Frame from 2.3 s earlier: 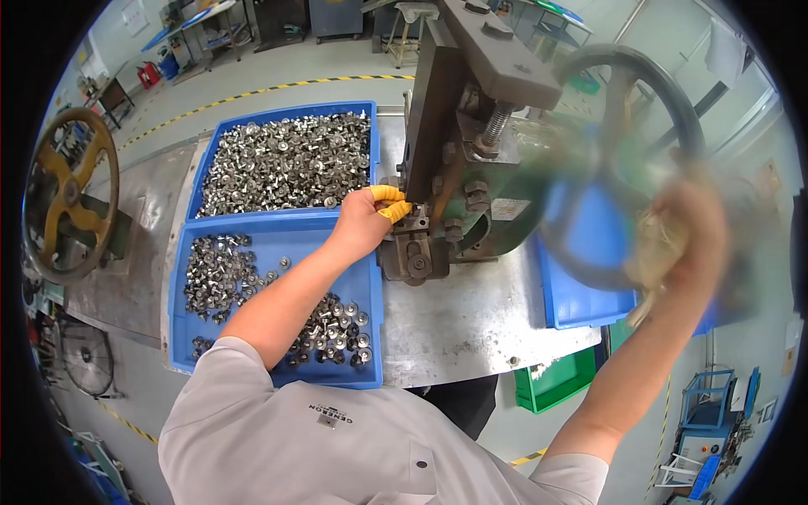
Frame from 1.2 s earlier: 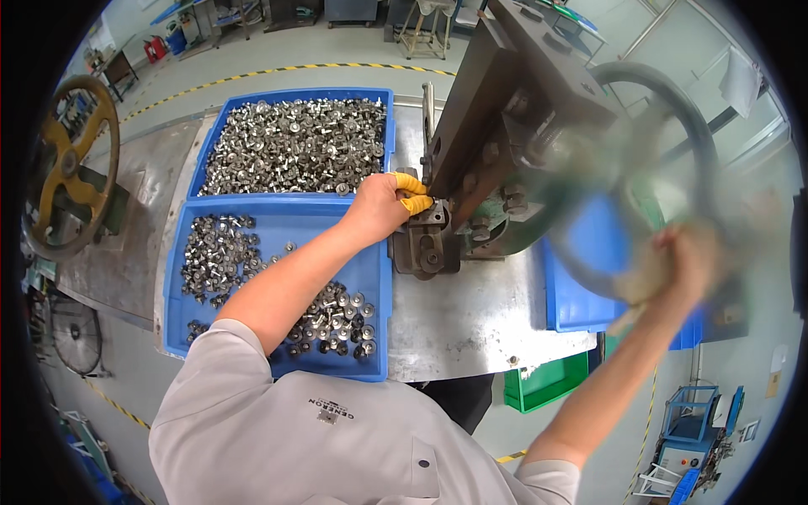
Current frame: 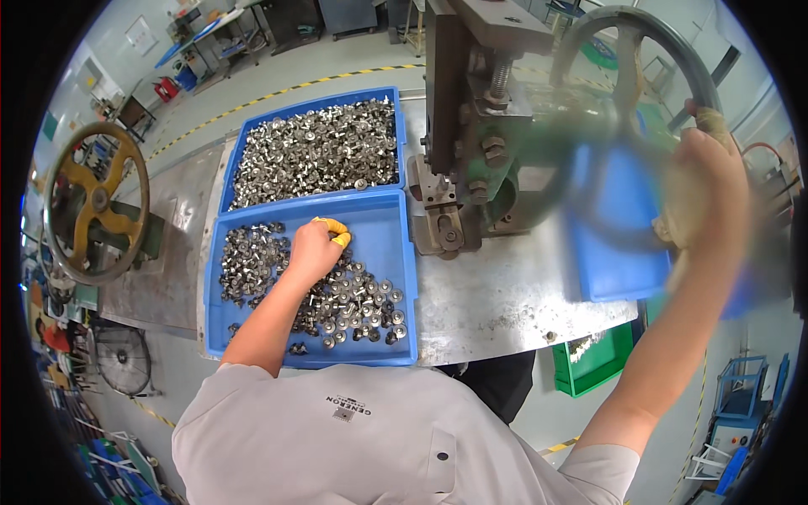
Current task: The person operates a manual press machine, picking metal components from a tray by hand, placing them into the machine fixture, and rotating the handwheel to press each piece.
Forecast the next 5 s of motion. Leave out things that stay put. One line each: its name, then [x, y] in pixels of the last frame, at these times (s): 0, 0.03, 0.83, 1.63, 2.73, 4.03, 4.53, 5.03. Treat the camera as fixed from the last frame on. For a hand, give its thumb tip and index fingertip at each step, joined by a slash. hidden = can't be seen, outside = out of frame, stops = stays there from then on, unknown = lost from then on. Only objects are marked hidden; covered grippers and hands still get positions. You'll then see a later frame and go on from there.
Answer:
small flanged metal piece: [336, 235] [338, 234] [439, 185] [442, 181] hidden hidden hidden hidden
left hand: [340, 237]/[339, 228] [343, 236]/[343, 228] [435, 197]/[431, 184] [435, 188]/[431, 178] [364, 225]/[363, 216] [428, 188]/[429, 182] [435, 186]/[431, 180] [436, 189]/[436, 185]
right hand: [696, 131]/[686, 110] [697, 132]/[687, 111] [700, 123]/[689, 103] [701, 101]/[686, 85] [695, 171]/[695, 143] [700, 133]/[688, 109] [699, 117]/[680, 94] [704, 114]/[693, 100]

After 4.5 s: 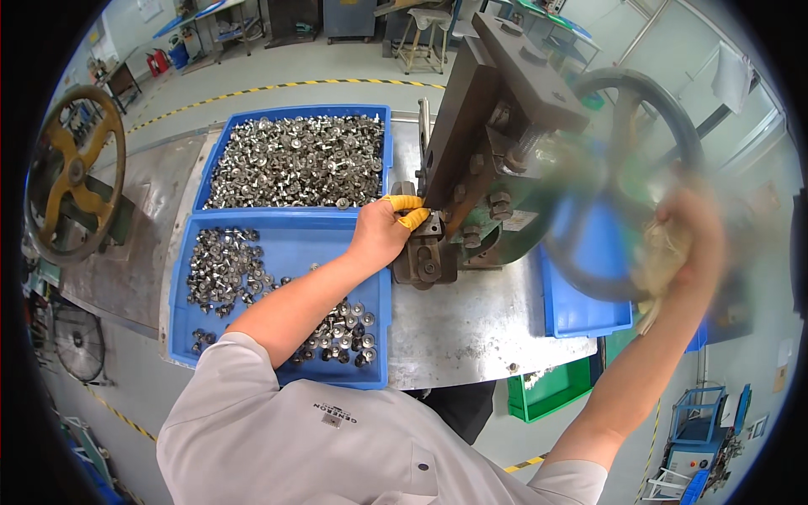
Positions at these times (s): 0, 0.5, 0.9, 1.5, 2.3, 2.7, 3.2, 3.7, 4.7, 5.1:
small flanged metal piece: hidden hidden hidden [355, 293] [371, 236] [422, 213] [428, 211] [428, 209] hidden hidden
small flanged metal piece: hidden hidden hidden hidden hidden hidden hidden hidden [370, 219] [388, 217]
left hand: [418, 216]/[414, 208] [418, 218]/[418, 214] [411, 209]/[411, 205] [353, 305]/[356, 292] [366, 238]/[368, 229] [411, 222]/[412, 214] [418, 220]/[418, 215] [418, 215]/[418, 211] [368, 219]/[372, 198] [385, 224]/[390, 208]
right hand: [684, 184]/[669, 158] [690, 182]/[680, 166] [621, 264]/[638, 254] [678, 198]/[671, 178] [684, 189]/[678, 176] [682, 185]/[675, 172] [684, 176]/[675, 166] [688, 173]/[679, 166] [681, 213]/[678, 189] [689, 195]/[682, 173]

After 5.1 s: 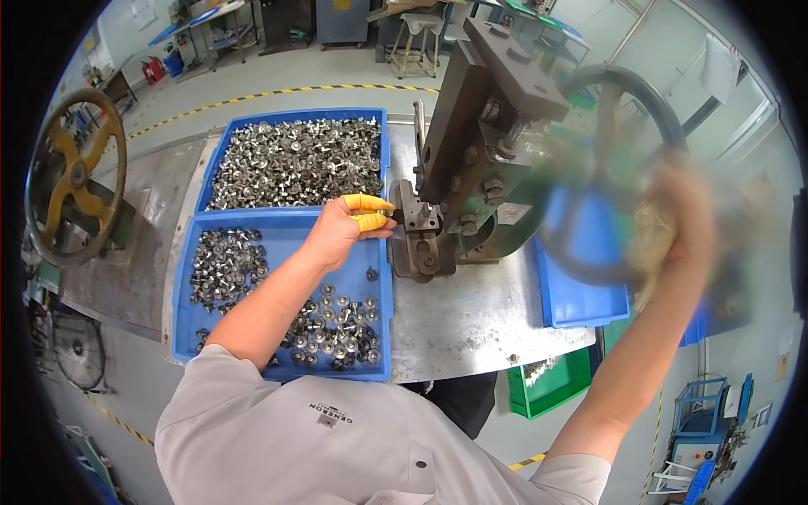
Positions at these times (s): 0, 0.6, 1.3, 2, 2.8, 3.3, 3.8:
small flanged metal piece: [385, 213] [424, 209] [422, 206] [423, 207] hidden hidden hidden
small flanged metal piece: hidden hidden hidden hidden hidden [365, 238] [381, 234]
left hand: [382, 219]/[387, 204] [415, 215]/[413, 207] [413, 214]/[412, 205] [412, 213]/[412, 207] [361, 261]/[362, 246] [361, 247]/[366, 237] [371, 235]/[377, 225]
right hand: [671, 177]/[664, 158] [665, 170]/[656, 152] [663, 170]/[655, 155] [662, 191]/[660, 173] [653, 206]/[652, 183] [663, 174]/[654, 156] unknown

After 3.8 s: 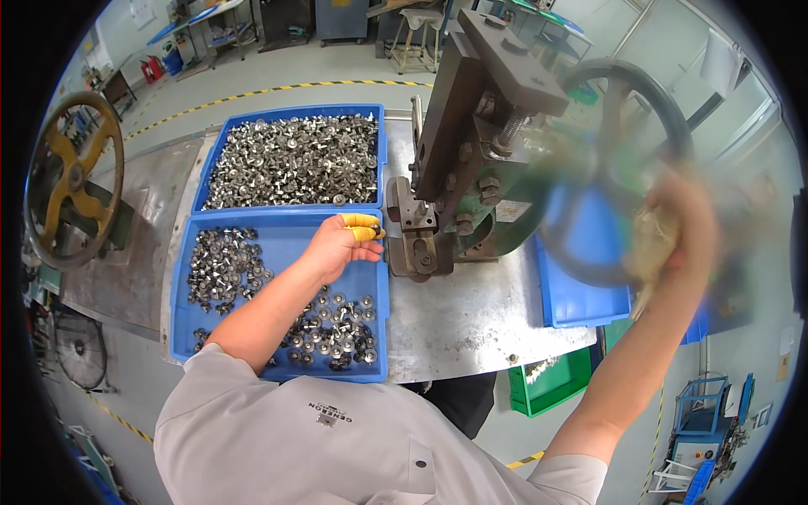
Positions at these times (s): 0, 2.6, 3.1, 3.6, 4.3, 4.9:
small flanged metal piece: hidden [380, 238] [380, 238] [380, 238] [388, 219] [421, 203]
left hand: [370, 233]/[377, 222] [377, 245]/[380, 236] [377, 246]/[380, 238] [377, 245]/[379, 238] [381, 228]/[384, 219] [414, 211]/[416, 203]

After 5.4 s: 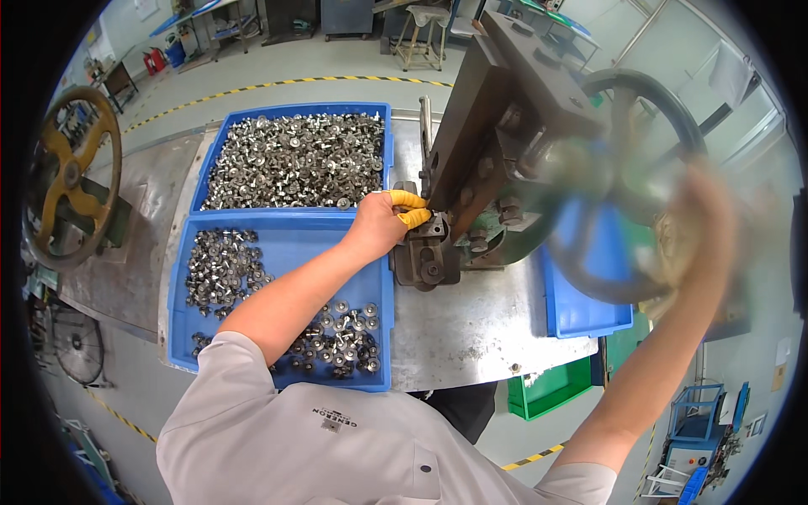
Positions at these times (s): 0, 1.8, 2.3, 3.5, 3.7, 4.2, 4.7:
small flanged metal piece: [429, 210] [407, 214] [425, 211] hidden hidden hidden hidden
small flanged metal piece: hidden hidden hidden [367, 311] [366, 307] [352, 278] [371, 228]
left hand: [420, 219]/[421, 217] [400, 220]/[398, 214] [415, 217]/[414, 211] [364, 311]/[364, 301] [367, 310]/[366, 304] [357, 285]/[357, 280] [369, 232]/[369, 219]
right hand: [693, 174]/[680, 160] [681, 171]/[668, 150] [681, 171]/[667, 153] [676, 212]/[675, 190] [683, 194]/[678, 175] [685, 182]/[676, 169] [683, 181]/[675, 171]

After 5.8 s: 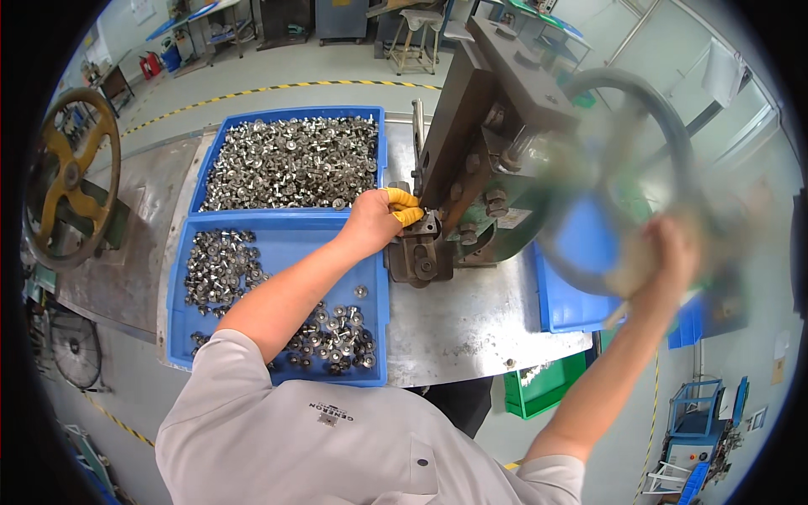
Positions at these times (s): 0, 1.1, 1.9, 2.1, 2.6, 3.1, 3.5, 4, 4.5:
small flanged metal piece: [361, 292] [374, 243] [430, 212] [424, 211] hidden hidden hidden hidden hidden
handful of small metal pieces: hidden hidden hidden hidden hidden [367, 308] [358, 244] hidden hidden
small flanged metal piece: hidden hidden hidden hidden hidden hidden hidden [373, 228] [428, 214]
left hand: [415, 216]/[415, 214] [374, 241]/[379, 233] [417, 215]/[414, 215] [416, 216]/[414, 217] [373, 207]/[370, 192] [364, 315]/[366, 301] [351, 247]/[357, 232] [369, 234]/[372, 217] [420, 217]/[415, 207]
right hand: [655, 222]/[659, 211] [677, 179]/[672, 169] [683, 174]/[674, 163] [669, 206]/[667, 195] [643, 241]/[656, 221] [670, 198]/[670, 182] [671, 184]/[666, 173] [677, 168]/[671, 162] [676, 161]/[669, 155]

